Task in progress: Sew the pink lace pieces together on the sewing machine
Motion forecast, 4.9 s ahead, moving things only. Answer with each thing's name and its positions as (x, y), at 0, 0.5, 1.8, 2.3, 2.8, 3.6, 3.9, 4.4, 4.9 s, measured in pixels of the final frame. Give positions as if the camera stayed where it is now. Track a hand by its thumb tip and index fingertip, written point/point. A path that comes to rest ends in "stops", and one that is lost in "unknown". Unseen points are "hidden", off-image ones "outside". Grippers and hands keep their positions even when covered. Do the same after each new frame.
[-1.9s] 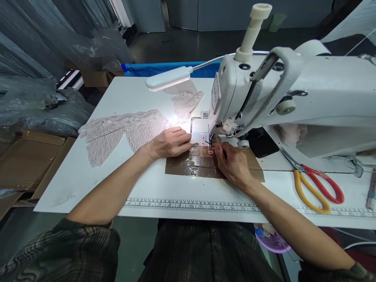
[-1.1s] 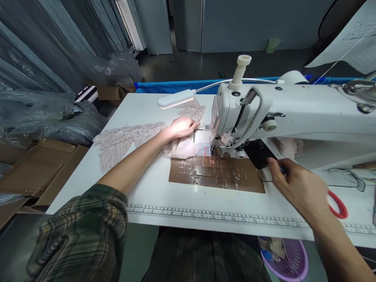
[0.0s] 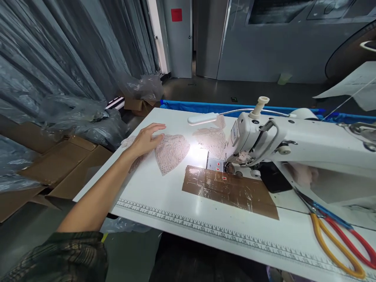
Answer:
pink lace piece: (164, 149) (147, 152) (230, 235) (287, 256) (253, 233) (234, 194) (228, 199) (212, 196) (218, 191)
left hand: (164, 136)/(168, 130) (176, 151)/(172, 148) (199, 234)/(212, 237) (242, 263)/(251, 213) (223, 234)/(212, 233) (216, 204)/(223, 187) (209, 171)/(214, 169) (211, 183)/(205, 166) (208, 175)/(202, 161)

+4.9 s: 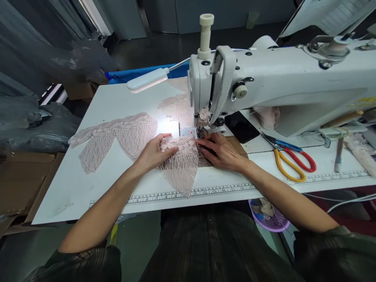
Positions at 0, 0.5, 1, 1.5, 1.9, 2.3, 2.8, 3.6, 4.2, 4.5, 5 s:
left hand: (179, 149)/(172, 136) (180, 156)/(173, 139) (183, 153)/(174, 137) (178, 154)/(171, 138) (178, 153)/(171, 138) (177, 156)/(173, 139) (186, 152)/(186, 147) (197, 153)/(195, 141) (196, 149)/(197, 138) stops
right hand: (203, 151)/(195, 143) (202, 155)/(194, 148) (203, 155)/(194, 150) (206, 162)/(195, 159) (205, 162)/(194, 158) (204, 162)/(194, 159) (204, 161)/(193, 159) (205, 158)/(197, 155) (205, 153)/(199, 151) stops

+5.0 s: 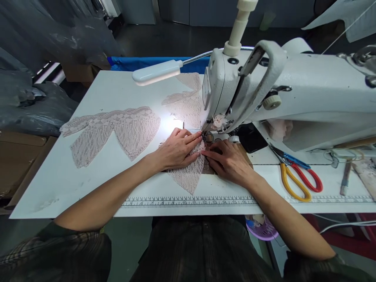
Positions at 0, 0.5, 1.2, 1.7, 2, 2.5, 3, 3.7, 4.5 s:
pink lace piece: (189, 168) (189, 168) (192, 166) (194, 160) (193, 157) (192, 148) (189, 149) (191, 147) (190, 143)
left hand: (200, 155)/(202, 140) (200, 155)/(201, 145) (200, 157)/(200, 148) (201, 150)/(201, 140) (199, 149)/(202, 140) (192, 171)/(192, 164) (195, 167)/(194, 162) (189, 153)/(198, 151) (194, 170)/(196, 174)
right hand: (209, 160)/(201, 155) (209, 161)/(201, 154) (209, 156)/(203, 147) (209, 154)/(204, 144) (211, 154)/(206, 144) (221, 150)/(212, 145) (199, 172)/(198, 167) (203, 181)/(198, 165) (215, 152)/(207, 146)

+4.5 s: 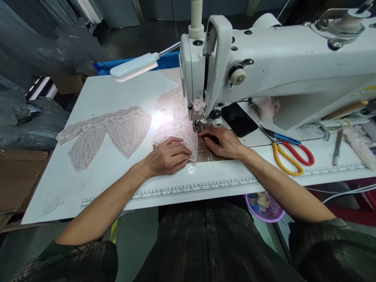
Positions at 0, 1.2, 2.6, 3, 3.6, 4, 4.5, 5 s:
pink lace piece: (180, 135) (176, 129) (177, 125) (177, 125) (176, 120) (174, 118) (173, 118) (172, 111)
left hand: (187, 160)/(189, 163) (190, 151)/(193, 151) (191, 146)/(192, 147) (191, 146)/(191, 149) (192, 151)/(193, 150) (190, 149)/(193, 146) (191, 147)/(193, 141) (191, 146)/(191, 137)

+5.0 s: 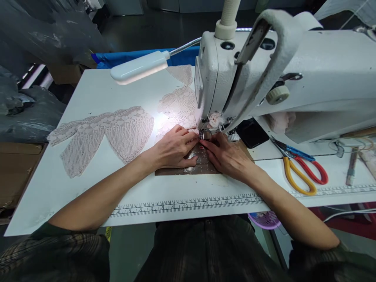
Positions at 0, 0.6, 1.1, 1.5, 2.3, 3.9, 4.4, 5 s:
pink lace piece: (179, 116) (179, 114) (179, 114) (177, 112) (174, 95) (177, 116) stops
pink lace piece: (105, 133) (105, 133) (105, 133) (105, 133) (105, 133) (120, 133) (2, 126) outside
left hand: (198, 156)/(197, 145) (198, 155)/(199, 141) (198, 153)/(199, 139) (197, 147)/(196, 138) (166, 98)/(168, 86) (120, 134)/(126, 133) outside outside
right hand: (208, 151)/(201, 143) (218, 133)/(215, 142) (218, 144)/(214, 139) (216, 144)/(212, 137) (215, 148)/(209, 138) (154, 164)/(133, 154) (137, 157)/(132, 142) (136, 158)/(127, 133)

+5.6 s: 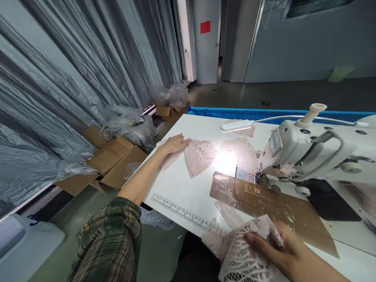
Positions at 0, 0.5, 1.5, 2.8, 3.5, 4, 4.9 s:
pink lace piece: (244, 249) (241, 234) (264, 203) (243, 203) (242, 199) stops
left hand: (191, 139)/(186, 139) (226, 191)/(231, 169) (235, 181)/(231, 167) (243, 195)/(237, 170) (238, 191)/(241, 173) (237, 190)/(242, 187) (238, 192)/(239, 186)
right hand: (245, 236)/(259, 252) (231, 228)/(251, 241) (283, 193)/(291, 197) (273, 204)/(260, 189) (266, 199)/(253, 184) (264, 197)/(251, 180) (274, 192)/(261, 181)

